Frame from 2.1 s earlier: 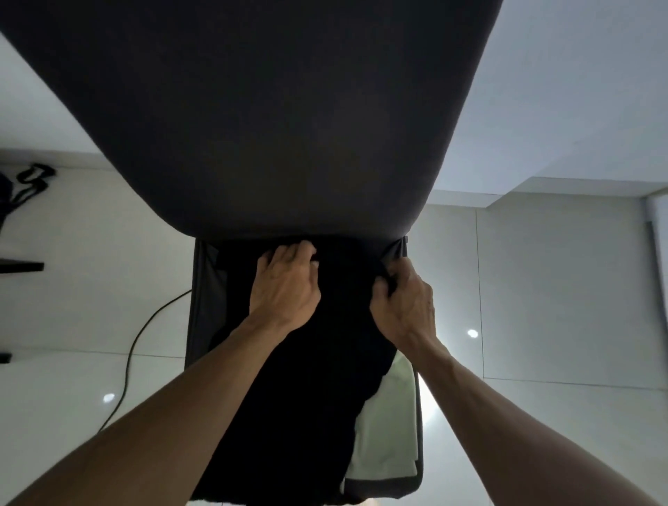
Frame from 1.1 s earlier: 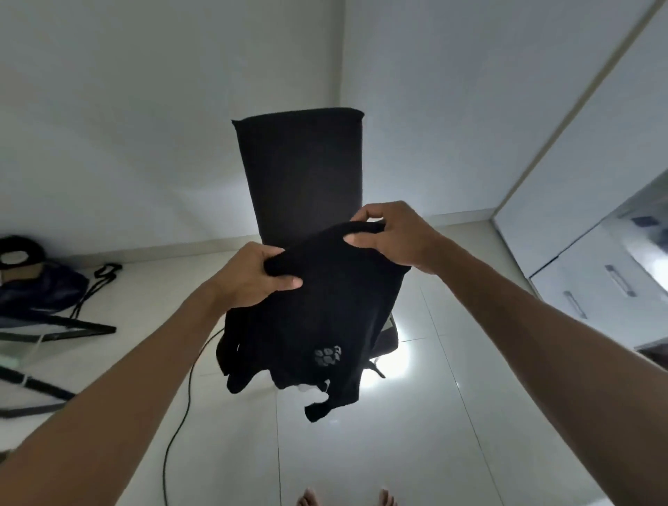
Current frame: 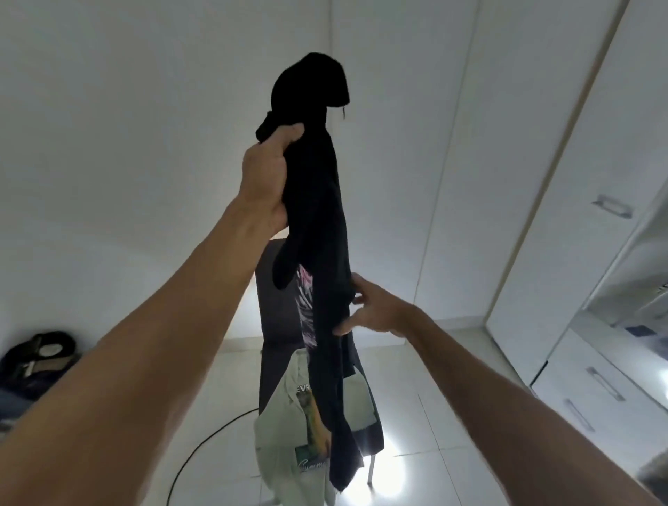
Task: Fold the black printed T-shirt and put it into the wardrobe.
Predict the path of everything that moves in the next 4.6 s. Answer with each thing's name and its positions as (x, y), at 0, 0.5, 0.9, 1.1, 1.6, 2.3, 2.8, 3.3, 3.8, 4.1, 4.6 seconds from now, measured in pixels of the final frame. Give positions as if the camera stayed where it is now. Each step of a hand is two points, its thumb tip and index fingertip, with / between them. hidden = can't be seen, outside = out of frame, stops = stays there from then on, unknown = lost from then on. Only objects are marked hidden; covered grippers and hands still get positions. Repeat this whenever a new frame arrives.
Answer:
black T-shirt with cat print: (322, 256) (310, 345) (337, 330) (315, 305) (296, 308) (266, 336) (316, 321) (295, 333) (315, 333) (317, 353) (314, 403)
left hand: (306, 135)/(317, 140) (295, 226)/(283, 238) (297, 317)/(305, 318) (271, 272)/(283, 292) (262, 202)/(229, 211) (259, 221)/(236, 208) (258, 231)/(266, 231) (263, 232)/(251, 229) (176, 225)/(176, 246) (157, 260)/(165, 276) (161, 308)/(138, 324)
right hand: (340, 336)/(333, 289) (310, 246)/(302, 255) (314, 194)/(314, 207) (343, 190)/(345, 198) (308, 254)/(327, 233) (279, 227)/(277, 235) (275, 213)/(280, 226) (357, 258)/(371, 265) (383, 237)/(397, 251) (389, 243)/(408, 254) (412, 277)/(418, 284)

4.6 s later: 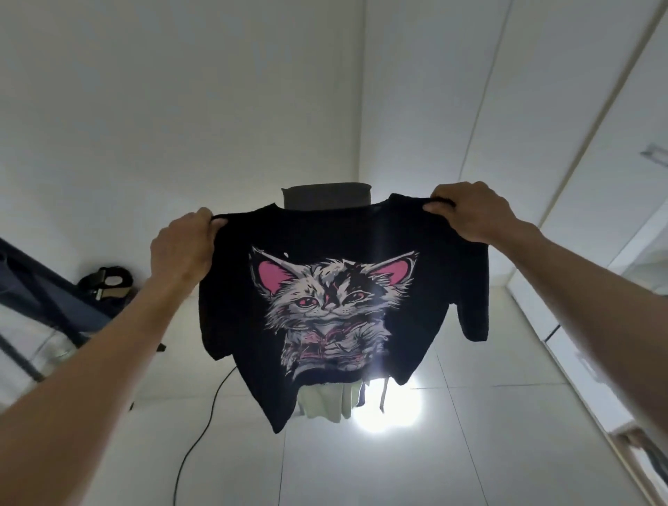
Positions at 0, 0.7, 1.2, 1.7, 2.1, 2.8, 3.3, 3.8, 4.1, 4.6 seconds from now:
black T-shirt with cat print: (336, 297) (302, 382) (327, 350) (338, 319) (337, 329) (334, 327) (331, 325) (333, 336) (329, 335) (325, 332)
left hand: (218, 213)/(201, 227) (206, 347)/(205, 338) (251, 320)/(254, 322) (286, 293)/(285, 297) (289, 296)/(285, 296) (326, 320)/(326, 309) (300, 326)/(309, 316) (275, 359)/(289, 351) (283, 355)/(286, 354) (290, 346)/(293, 346)
right hand: (427, 200)/(432, 209) (423, 326)/(411, 334) (403, 303)/(395, 305) (381, 287)/(380, 285) (375, 291)/(372, 290) (342, 318)/(350, 311) (321, 343)/(336, 341) (270, 373)/(291, 372) (275, 366)/(282, 371) (293, 372)/(295, 369)

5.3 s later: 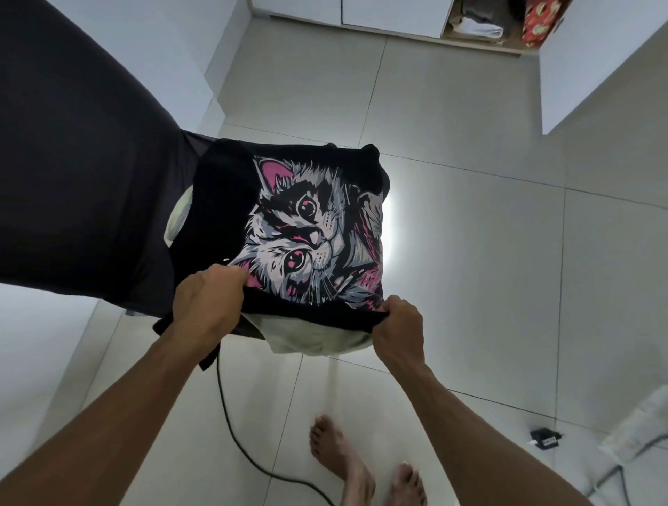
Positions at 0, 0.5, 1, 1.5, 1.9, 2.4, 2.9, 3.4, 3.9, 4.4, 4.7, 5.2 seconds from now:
black T-shirt with cat print: (287, 235) (294, 227) (290, 216) (280, 218) (271, 212) (272, 217) (275, 215) (288, 216) (279, 219) (272, 216) (277, 216) (267, 213)
left hand: (227, 285)/(241, 283) (224, 228)/(241, 220) (231, 201)/(226, 192) (204, 233)/(186, 230) (166, 261)/(159, 277) (175, 268)/(163, 278) (282, 233)/(270, 206) (288, 242)/(251, 221) (235, 230)/(222, 215) (235, 233)/(217, 206) (235, 189)/(210, 186) (229, 168)/(226, 158)
right hand: (393, 318)/(381, 317) (399, 267)/(389, 267) (357, 224)/(354, 215) (238, 208)/(253, 202) (244, 182)/(256, 188) (240, 182)/(257, 180) (336, 244)/(339, 236) (339, 211)/(343, 206) (282, 176)/(282, 168) (280, 167)/(280, 172) (271, 176)/(290, 173) (275, 183)/(278, 176)

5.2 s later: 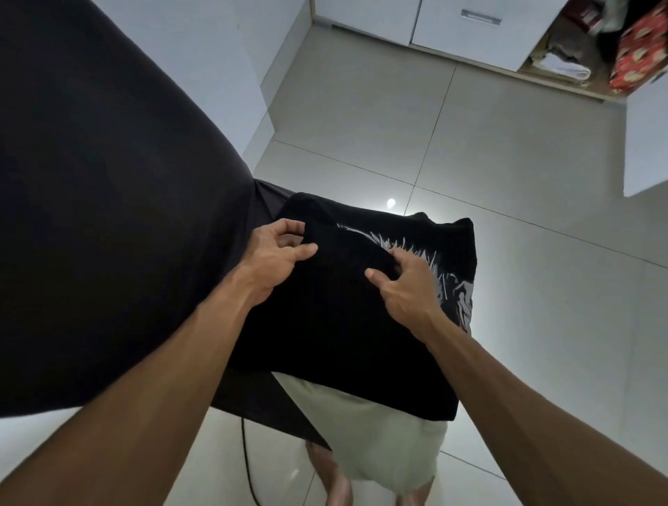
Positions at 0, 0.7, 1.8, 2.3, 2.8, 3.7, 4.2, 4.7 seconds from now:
black T-shirt with cat print: (355, 308) (359, 304) (361, 307) (376, 302) (407, 293) (390, 311) (389, 319) (374, 321)
left hand: (316, 249)/(312, 235) (285, 307)/(276, 290) (382, 276)/(385, 244) (442, 215)/(409, 199) (459, 213)/(443, 205) (372, 244)/(373, 254) (320, 285)/(328, 289) (309, 376)/(312, 353)
right hand: (366, 270)/(370, 260) (358, 339)/(374, 323) (425, 281)/(428, 260) (461, 228)/(468, 212) (491, 253)/(495, 252) (504, 336)/(503, 321) (495, 336)/(503, 326) (472, 358)/(475, 344)

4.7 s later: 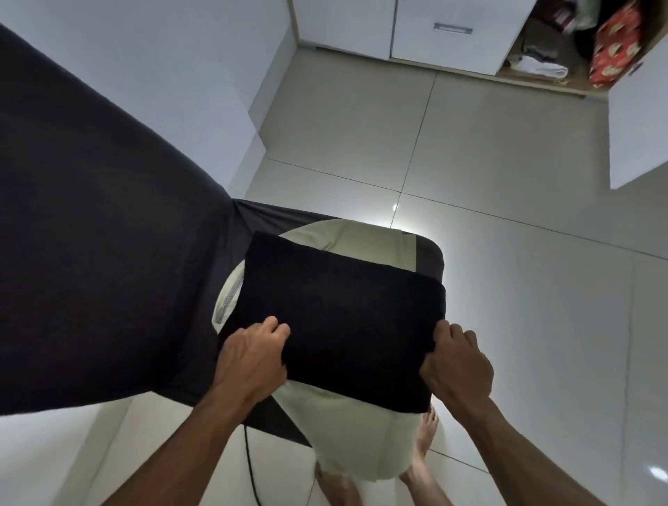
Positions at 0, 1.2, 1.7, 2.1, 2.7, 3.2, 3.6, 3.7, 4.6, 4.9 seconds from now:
black T-shirt with cat print: (339, 321) (326, 318) (325, 314) (309, 324) (322, 321) (329, 319) (326, 321) (324, 318) (347, 323) (345, 325)
left hand: (279, 374)/(280, 352) (253, 234)/(244, 224) (283, 355)/(276, 347) (266, 360)/(268, 356) (263, 305)/(261, 307) (256, 281)/(241, 274) (361, 346)/(357, 316) (386, 362)/(387, 333) (407, 356)/(411, 348) (434, 370)/(430, 342)
right hand: (434, 351)/(437, 337) (341, 289)/(345, 273) (295, 366)/(290, 358) (290, 339)/(284, 347) (314, 294)/(314, 307) (333, 288)/(343, 276) (419, 365)/(419, 330) (422, 355)/(430, 329) (450, 378)/(445, 356) (462, 345)/(456, 315)

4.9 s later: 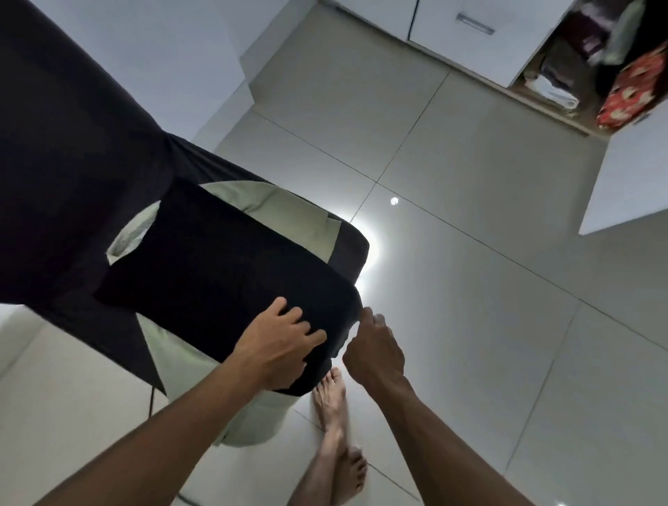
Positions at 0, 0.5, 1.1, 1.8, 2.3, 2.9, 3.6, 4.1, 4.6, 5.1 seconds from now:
black T-shirt with cat print: (238, 290) (234, 281) (245, 287) (315, 336) (367, 374) (264, 317) (221, 280) (218, 276) stops
left hand: (311, 355)/(321, 328) (330, 333)/(312, 351) (316, 362)/(308, 374) (384, 413)/(383, 407) (454, 461)/(443, 457) (296, 381)/(293, 382) (113, 256)/(129, 270) (109, 270)/(117, 279) (109, 264)/(95, 287) (196, 332)/(182, 349)
right hand: (352, 339)/(358, 309) (346, 305)/(354, 277) (352, 312)/(351, 289) (420, 368)/(418, 365) (491, 409)/(466, 388) (351, 305)/(346, 310) (182, 210)/(192, 215) (169, 198)/(183, 206) (166, 195)/(186, 189) (256, 243)/(274, 242)

